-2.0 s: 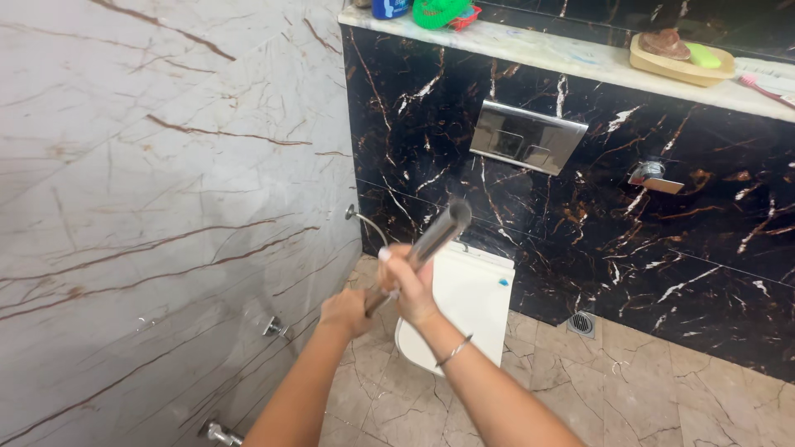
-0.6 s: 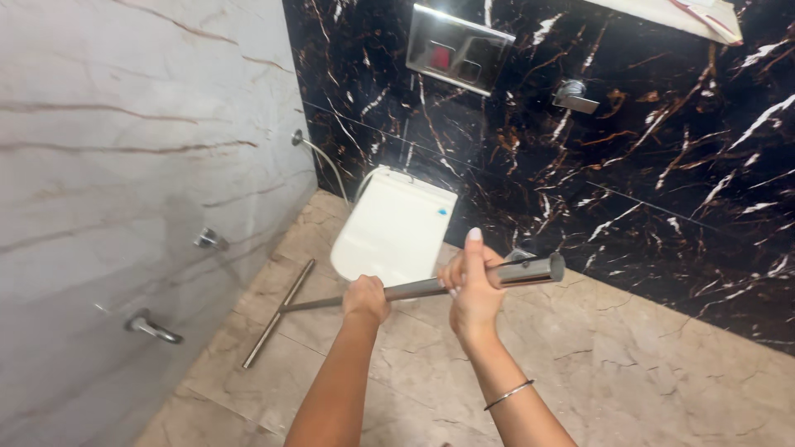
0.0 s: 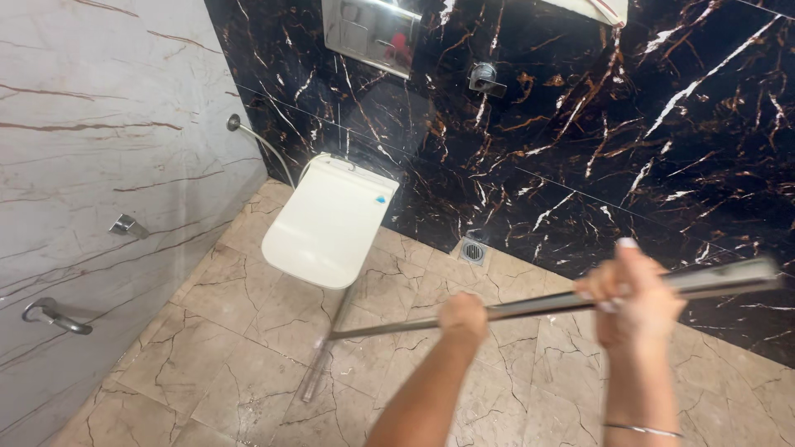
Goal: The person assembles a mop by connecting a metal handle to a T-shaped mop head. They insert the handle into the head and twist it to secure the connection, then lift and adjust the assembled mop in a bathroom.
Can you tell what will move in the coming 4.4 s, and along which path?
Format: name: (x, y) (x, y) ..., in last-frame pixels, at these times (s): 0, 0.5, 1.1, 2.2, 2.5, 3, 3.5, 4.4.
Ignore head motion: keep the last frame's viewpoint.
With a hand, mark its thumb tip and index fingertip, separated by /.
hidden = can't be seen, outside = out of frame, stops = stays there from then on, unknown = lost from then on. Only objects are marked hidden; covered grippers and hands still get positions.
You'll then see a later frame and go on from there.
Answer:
steel floor squeegee with long handle: (503, 312) (457, 273) (238, 332) (522, 250) (444, 277) (272, 417) (369, 344) (538, 202)
left hand: (475, 313)/(473, 312) (446, 292)/(436, 281) (248, 347)/(236, 349) (510, 266)/(487, 265) (437, 291)/(411, 296) (285, 416)/(260, 427) (361, 355)/(348, 356) (524, 220)/(505, 220)
right hand: (628, 243)/(630, 290) (535, 168)/(555, 212) (239, 245)/(264, 264) (626, 129)/(653, 159) (512, 131)/(543, 156) (225, 335)/(276, 332) (403, 226)/(430, 253) (614, 61)/(641, 87)

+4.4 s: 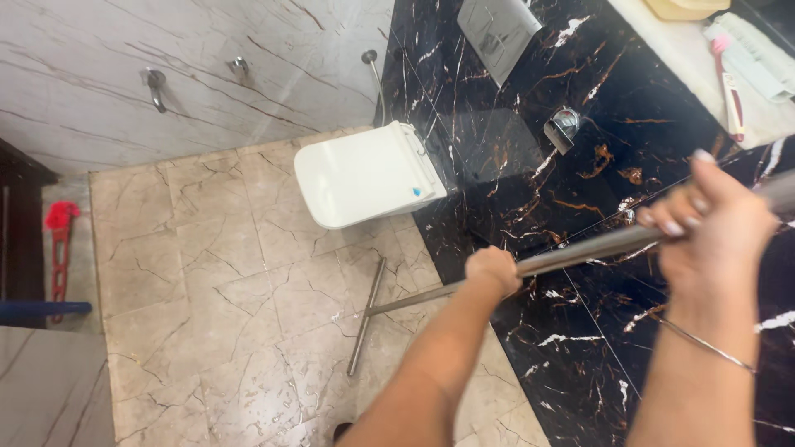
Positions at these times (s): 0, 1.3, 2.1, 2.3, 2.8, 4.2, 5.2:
steel floor squeegee with long handle: (534, 266) (268, 363) (568, 294) (593, 289) (439, 261) (495, 292) (536, 290)
left hand: (518, 283)/(503, 271) (270, 358)/(250, 365) (544, 303)/(527, 298) (574, 300)/(551, 296) (416, 275)/(396, 268) (463, 290)/(459, 289) (488, 280)/(486, 277)
right hand: (706, 159)/(717, 205) (327, 255)/(347, 302) (774, 163)/outside outside (582, 132)/(606, 176) (649, 185)/(671, 228) (740, 270)/(739, 316)

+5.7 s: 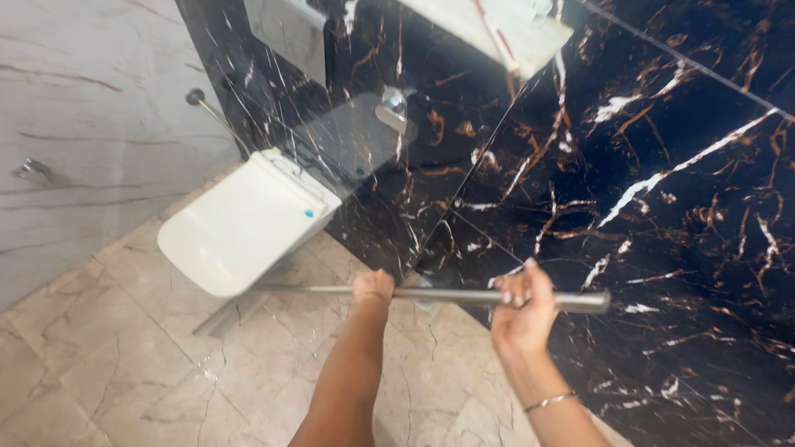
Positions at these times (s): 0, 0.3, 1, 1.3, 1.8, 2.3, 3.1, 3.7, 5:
steel floor squeegee with long handle: (410, 294) (424, 314) (607, 393) (647, 412) (613, 421) outside (410, 408) (618, 312) (782, 444)
left hand: (384, 284)/(383, 287) (399, 300)/(399, 305) (553, 359)/(549, 371) (585, 378)/(580, 383) (573, 407)/(541, 393) outside (377, 398)/(370, 394) (585, 315)/(566, 305) outside/(741, 411)
right hand: (532, 263)/(534, 295) (550, 292)/(558, 326) outside outside outside outside (504, 321)/(533, 355) (770, 191)/outside outside

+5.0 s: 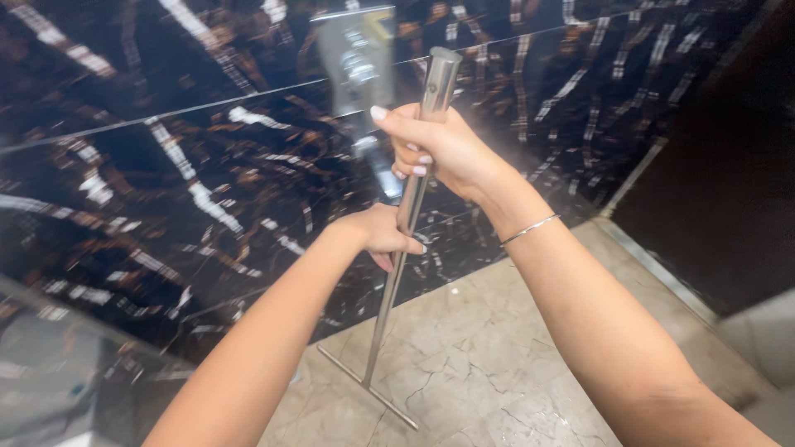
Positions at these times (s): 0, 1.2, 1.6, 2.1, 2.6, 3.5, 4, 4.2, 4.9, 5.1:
steel floor squeegee with long handle: (396, 271) (758, 182) (763, 162) (700, 160) (640, 145) (605, 165) (596, 170) (567, 178) (699, 142) (756, 149)
left hand: (425, 249)/(406, 247) outside outside (763, 127)/(747, 130) (701, 81)/(676, 99) (624, 97)/(621, 118) (616, 104)/(615, 121) (581, 103)/(585, 121) outside/(772, 52) outside
right hand: (378, 114)/(416, 142) (717, 213)/(719, 204) (724, 196)/(727, 190) (670, 190)/(675, 181) (620, 182)/(627, 173) (591, 188)/(603, 192) (585, 199)/(589, 200) (546, 206)/(562, 205) (658, 185)/(666, 188) (699, 184)/(721, 190)

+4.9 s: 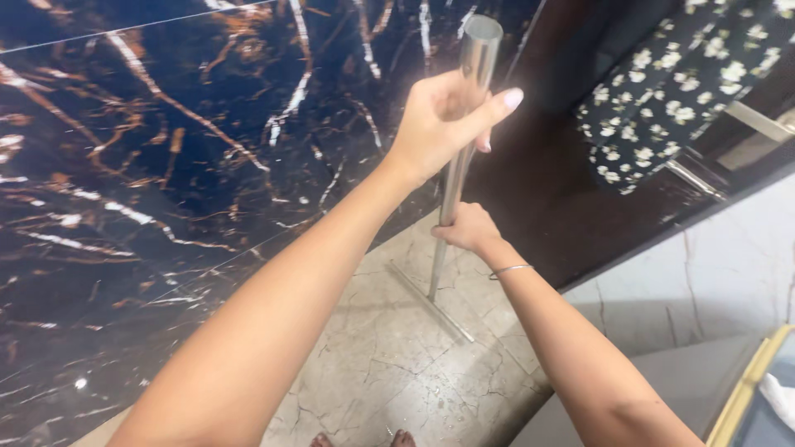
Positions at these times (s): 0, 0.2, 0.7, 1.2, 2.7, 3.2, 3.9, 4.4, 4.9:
steel floor squeegee with long handle: (450, 205) (508, 212) (550, 225) (539, 268) (312, 242) (367, 265) (665, 333) (574, 331) (477, 328)
left hand: (512, 99)/(486, 118) (600, 120)/(568, 142) (667, 154)/(617, 178) (646, 149)/(593, 196) (274, 12)/(271, 100) (390, 64)/(365, 152) outside/(747, 369) (629, 369)/(617, 352) (493, 368)/(499, 357)
right hand: (435, 233)/(447, 232) (476, 231)/(499, 232) (516, 234)/(535, 239) (508, 225)/(517, 223) (315, 253)/(341, 252) (358, 275)/(383, 273) (595, 314)/(604, 295) (559, 337)/(569, 335) (472, 339)/(479, 344)

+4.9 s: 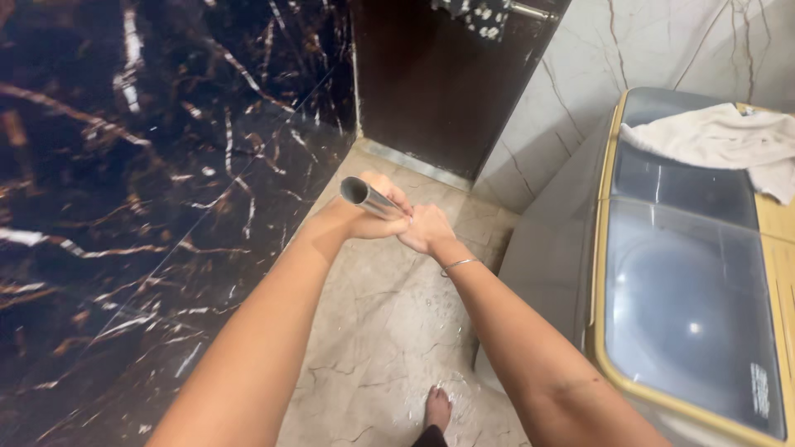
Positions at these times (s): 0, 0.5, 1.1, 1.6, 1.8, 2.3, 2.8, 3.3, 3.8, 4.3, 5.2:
steel floor squeegee with long handle: (391, 211) (145, 314) (312, 244) (437, 182) (454, 209) (363, 230) (97, 402) outside (189, 255) (215, 230) (81, 430)
left hand: (402, 225)/(406, 218) (109, 368)/(134, 343) (304, 229)/(302, 218) (460, 179)/(443, 182) (470, 197)/(466, 193) (377, 230)/(374, 229) outside outside (151, 246)/(135, 239) (193, 217)/(184, 224) outside
right hand: (399, 226)/(410, 230) (176, 331)/(223, 325) (316, 252)/(332, 257) (433, 198)/(438, 179) (461, 214)/(463, 209) (379, 242)/(397, 229) (141, 397)/(168, 367) outside/(87, 434) (202, 268)/(225, 250) (230, 244)/(261, 231) (125, 420)/(153, 387)

